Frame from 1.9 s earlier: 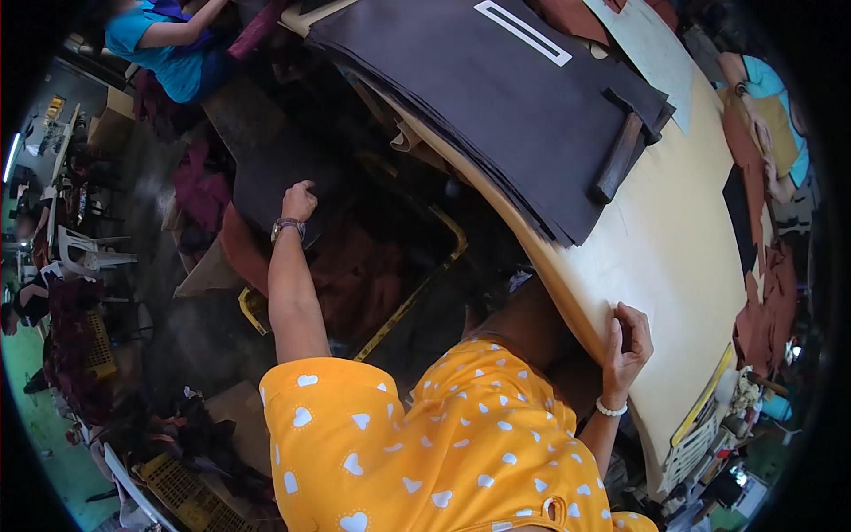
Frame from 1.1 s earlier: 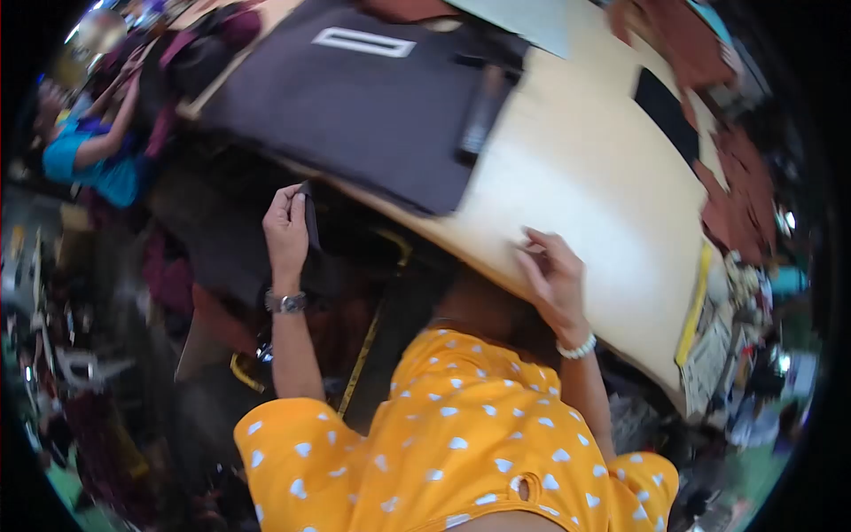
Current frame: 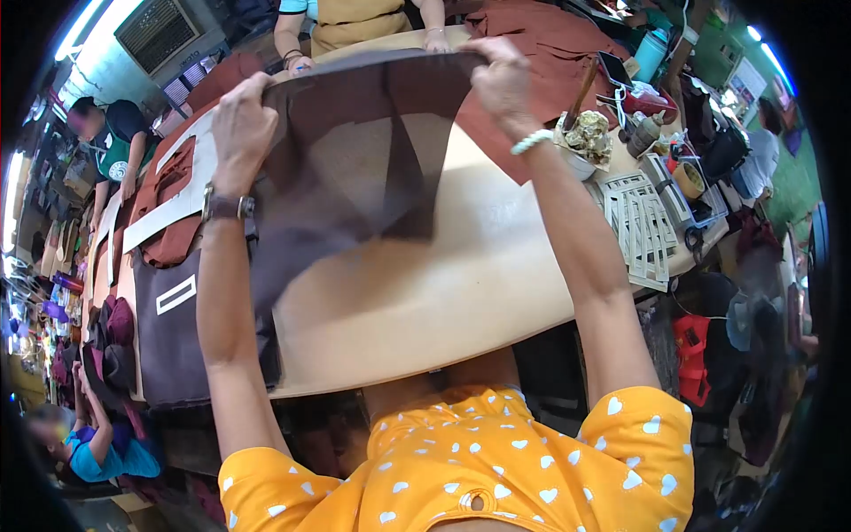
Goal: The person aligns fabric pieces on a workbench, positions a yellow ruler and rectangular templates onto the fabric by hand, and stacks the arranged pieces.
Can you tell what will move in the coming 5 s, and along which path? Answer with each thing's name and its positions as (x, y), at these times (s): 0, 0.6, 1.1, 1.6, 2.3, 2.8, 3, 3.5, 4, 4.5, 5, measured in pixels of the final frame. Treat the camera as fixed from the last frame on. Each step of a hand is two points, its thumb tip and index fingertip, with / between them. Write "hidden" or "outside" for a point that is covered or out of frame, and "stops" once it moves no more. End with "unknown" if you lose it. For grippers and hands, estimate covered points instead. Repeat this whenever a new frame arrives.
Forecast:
dark brown fabric panel: (352, 160) (406, 262) (369, 303) (333, 291) (427, 267) (412, 268) (414, 269) (415, 272) (414, 273) (407, 271) (404, 256)
left hand: (258, 101)/(271, 77) (382, 334)/(379, 310) (297, 255)/(341, 247) (290, 303)/(268, 263) (375, 271)/(367, 245) (358, 271)/(353, 247) (362, 278)/(356, 252) (358, 280)/(353, 255) (358, 281)/(355, 256) (493, 293)/(474, 261) (511, 309)/(493, 269)
right hand: (480, 60)/(459, 45) (565, 298)/(548, 279) (345, 273)/(356, 285) (359, 254)/(398, 221) (477, 217)/(496, 188) (457, 221)/(491, 188) (459, 221)/(491, 187) (457, 224)/(491, 190) (454, 225)/(490, 190) (454, 228)/(489, 191) (494, 261)/(479, 234)

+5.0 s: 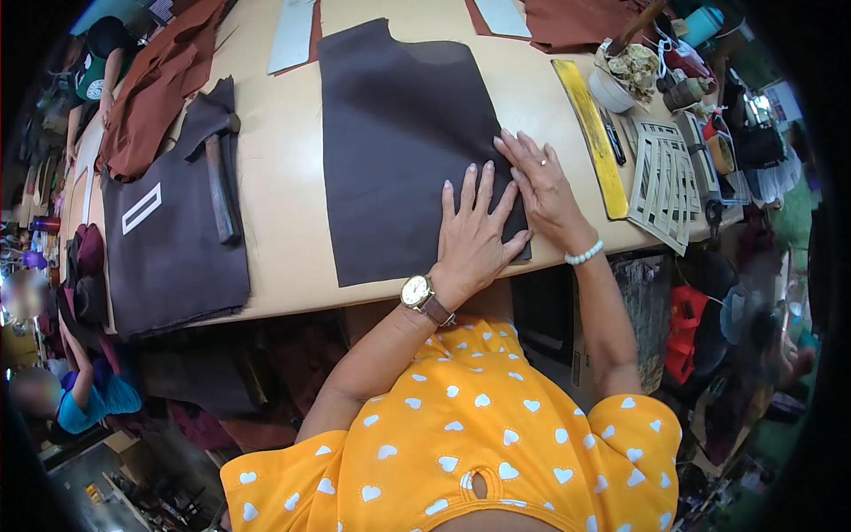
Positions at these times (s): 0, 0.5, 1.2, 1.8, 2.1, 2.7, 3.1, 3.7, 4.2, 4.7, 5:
dark brown fabric panel: (406, 153) (411, 159) (439, 170) (436, 196) (413, 245) (411, 243) (411, 245) (412, 248) (412, 247) stops
black thread snips: (613, 138) (613, 138) (583, 119) (551, 101) (495, 142) (484, 149) (485, 152) (484, 152) (484, 152) (487, 153) (580, 134)
left hand: (527, 234)/(512, 183) (526, 232)/(513, 185) (480, 84)/(466, 69) (492, 98)/(489, 94) (463, 139)/(467, 140) (466, 144)/(474, 148) (467, 146)/(473, 150) (468, 145)/(474, 151) stops
right hand: (515, 174)/(502, 139) (506, 104)/(496, 72) (607, 112)/(612, 107) (557, 102)/(553, 91) (504, 138)/(489, 133) (489, 147)/(485, 129) (488, 149)/(489, 128) (487, 149)/(490, 128) (487, 151)/(490, 126) (486, 151)/(492, 123) (577, 134)/(596, 126)

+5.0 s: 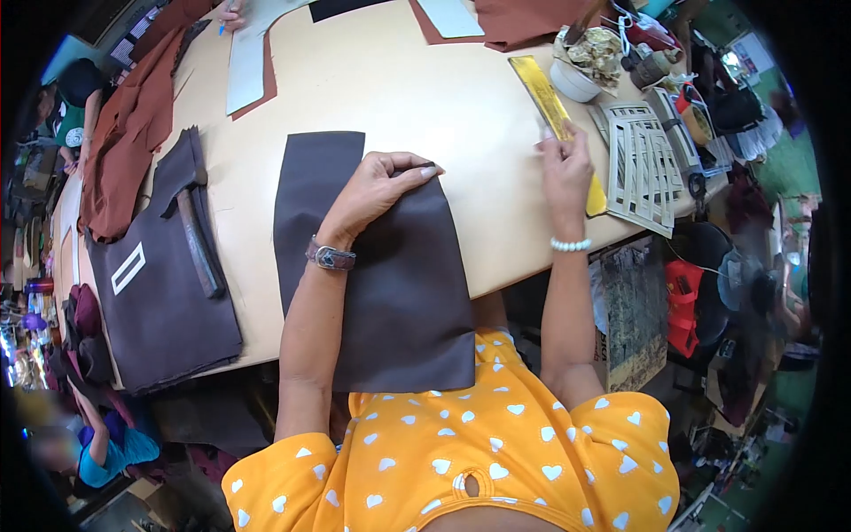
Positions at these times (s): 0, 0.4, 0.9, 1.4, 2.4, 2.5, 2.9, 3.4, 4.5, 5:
dark brown fabric panel: (392, 277) (395, 278) (382, 256) (368, 269) (397, 261) (395, 270) (402, 271) (412, 232) (397, 242) (405, 251)
yellow ruler: (556, 120) (556, 120) (556, 120) (556, 120) (556, 120) (556, 120) (556, 120) (556, 120) (383, 182) (390, 212)
black thread snips: (547, 133) (590, 136) stops
left hand: (433, 172)/(443, 174) (426, 168)/(431, 149) (298, 279)/(282, 278) (323, 282)/(286, 246) (254, 299)/(234, 264) (251, 300)/(230, 265) (354, 289)/(312, 252) (366, 299)/(331, 257) (368, 301)/(312, 256) (327, 263)/(270, 231)
right hand: (543, 136)/(562, 122) (466, 190)/(490, 144) (442, 202)/(464, 147) (339, 279)/(353, 215) (553, 188)/(543, 177) (550, 197)/(542, 180) (492, 244)/(501, 204) (583, 254)/(596, 232) (406, 152)/(392, 141) (504, 193)/(515, 164)

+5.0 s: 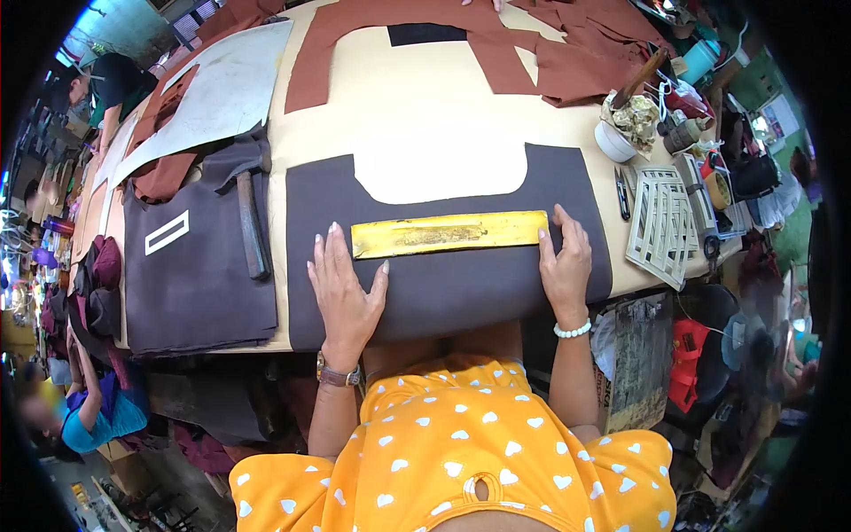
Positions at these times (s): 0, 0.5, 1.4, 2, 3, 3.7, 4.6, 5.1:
right hand: (546, 233)/(558, 210) (543, 230)/(552, 209) (547, 230)/(555, 208) (548, 231)/(556, 207) (548, 233)/(555, 206) (538, 233)/(535, 219) (570, 225)/(571, 215) (655, 256)/(674, 249)

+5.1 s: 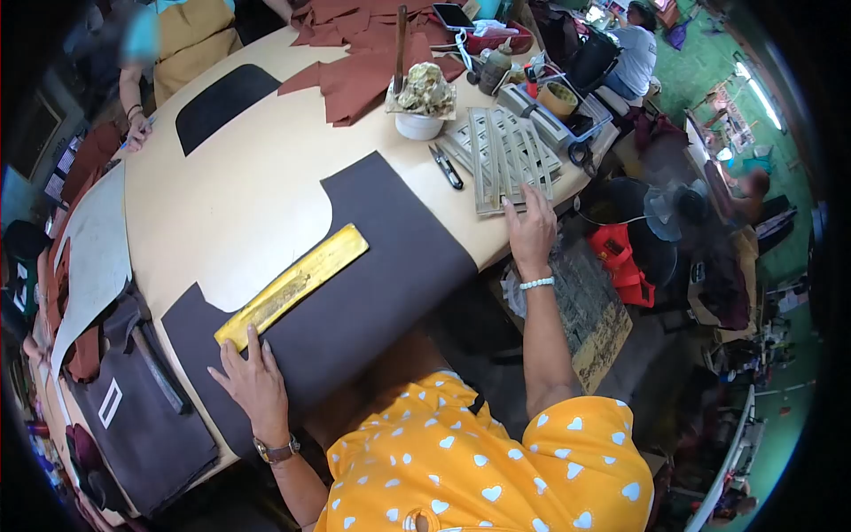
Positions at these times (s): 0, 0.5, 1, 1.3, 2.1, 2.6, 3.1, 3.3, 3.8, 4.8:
yellow ruler: (293, 286) (291, 286) (293, 287) (291, 286) (292, 285) (292, 286) (292, 286) (290, 286) (283, 293) (267, 305)
white rectangular slotted template: hidden hidden hidden hidden hidden hidden (537, 128) (540, 110) (328, 282) (304, 318)
left hand: (263, 349)/(246, 327) (263, 349)/(246, 329) (264, 350)/(247, 329) (264, 349)/(247, 329) (264, 349)/(248, 329) (264, 347)/(247, 328) (262, 346)/(247, 328) (262, 348)/(247, 329) (232, 341)/(225, 319) (259, 357)/(219, 319)
right hand: (508, 203)/(525, 184) (507, 169)/(522, 155) (535, 182)/(546, 171) (529, 160)/(537, 149) (535, 156)/(539, 144) (533, 154)/(532, 145) (551, 139)/(555, 122) (573, 111)/(575, 92) (370, 259)/(371, 230) (338, 281)/(340, 249)

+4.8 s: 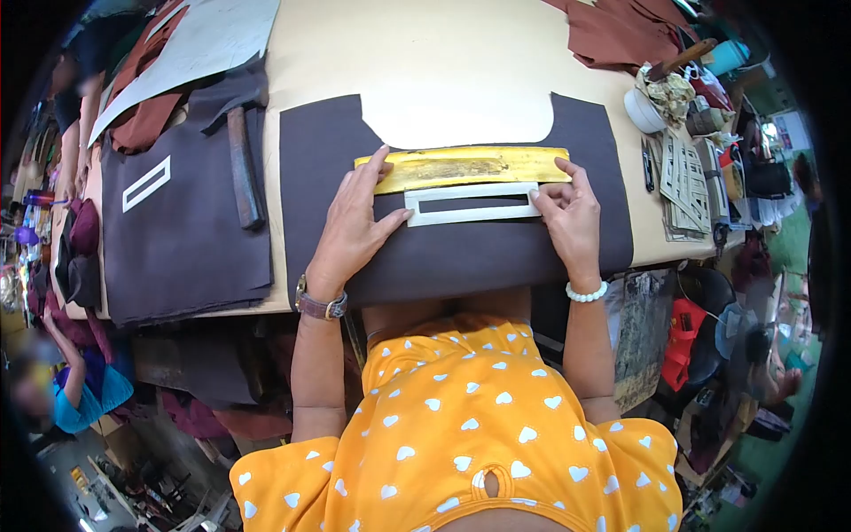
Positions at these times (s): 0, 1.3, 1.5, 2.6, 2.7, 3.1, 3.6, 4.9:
dark brown fabric panel: (455, 237) (455, 237) (455, 237) (471, 228) (468, 232) (359, 231) (151, 232) (207, 214)
yellow ruler: (461, 168) (474, 168) (474, 168) (636, 153) (632, 163) stops
white rectangular slotted template: (472, 203) (482, 201) (474, 203) (468, 203) (468, 205) (359, 182) (135, 177) (151, 178)
hammer: (242, 162) (242, 162) (242, 162) (242, 162) (242, 162) (242, 162) hidden (265, 130)
left hand: (404, 213)/(386, 147) (397, 245)/(419, 216) (394, 243)/(417, 216) (342, 204)/(311, 178) (344, 207)/(307, 185) (212, 223)/(165, 209) (85, 206)/(58, 205) (191, 155)/(156, 156)
right hand: (538, 193)/(552, 167) (396, 266)/(424, 200) (420, 258)/(458, 191) (632, 174)/(647, 170) (619, 167)/(636, 159) (531, 107)/(541, 92) (238, 92)/(233, 63) (253, 151)/(271, 107)

